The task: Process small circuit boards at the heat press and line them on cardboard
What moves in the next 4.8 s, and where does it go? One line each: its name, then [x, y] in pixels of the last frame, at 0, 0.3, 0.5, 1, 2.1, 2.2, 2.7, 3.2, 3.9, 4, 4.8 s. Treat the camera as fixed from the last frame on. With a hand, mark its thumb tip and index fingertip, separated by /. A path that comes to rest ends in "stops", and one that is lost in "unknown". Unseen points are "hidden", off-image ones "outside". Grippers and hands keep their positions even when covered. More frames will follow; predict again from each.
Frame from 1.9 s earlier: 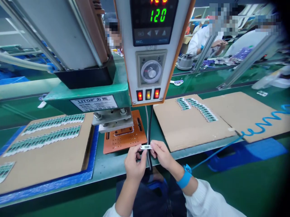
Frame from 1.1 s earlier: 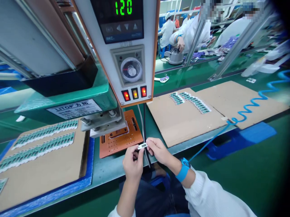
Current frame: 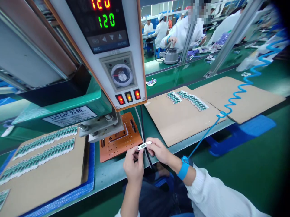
small white and green circuit board with display: [143, 146] [143, 146] [143, 146] [143, 146] [143, 146] [143, 146] [143, 146] [143, 148] [146, 150] stops
left hand: [141, 150]/[139, 148] [141, 150]/[139, 148] [141, 150]/[139, 148] [141, 150]/[139, 148] [141, 149]/[139, 147] [141, 149]/[139, 147] [141, 150]/[139, 147] [142, 151]/[142, 146] [146, 152]/[147, 148] stops
right hand: [146, 145]/[150, 151] [146, 145]/[151, 150] [146, 145]/[151, 150] [146, 144]/[151, 151] [146, 145]/[151, 152] [146, 144]/[151, 152] [145, 145]/[152, 152] [146, 146]/[150, 151] [153, 150]/[149, 153] stops

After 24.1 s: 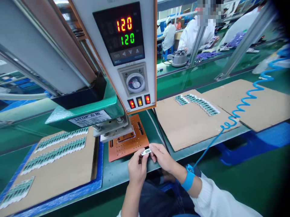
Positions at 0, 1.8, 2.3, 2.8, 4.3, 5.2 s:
small white and green circuit board with display: [146, 151] [217, 112] [214, 111] [179, 138] [137, 160] [194, 137]
right hand: [149, 143]/[152, 156] [220, 117]/[214, 111] [210, 115]/[208, 116] [181, 132]/[176, 128] [138, 155]/[143, 167] [194, 140]/[190, 136]

